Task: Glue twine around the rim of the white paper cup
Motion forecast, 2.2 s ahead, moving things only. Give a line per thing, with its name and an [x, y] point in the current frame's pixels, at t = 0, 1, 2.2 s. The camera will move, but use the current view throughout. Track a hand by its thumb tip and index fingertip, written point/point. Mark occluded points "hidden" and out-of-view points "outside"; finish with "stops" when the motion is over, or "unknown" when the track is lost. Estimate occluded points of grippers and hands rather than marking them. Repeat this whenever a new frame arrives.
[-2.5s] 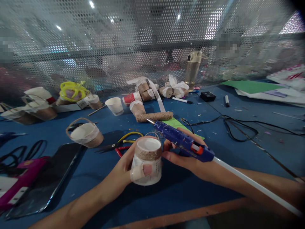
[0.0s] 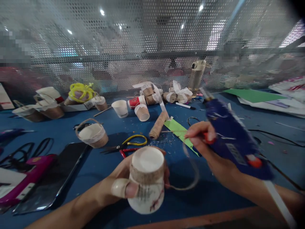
white paper cup with twine wrapping: [147, 179] [140, 154] [140, 153]
blue hot glue gun: [234, 139] [201, 161] [200, 167]
left hand: [135, 195]/[163, 156] [133, 152]/[146, 134] [138, 155]/[142, 135]
right hand: [191, 139]/[200, 142] [182, 163]/[195, 163] [187, 169]/[201, 166]

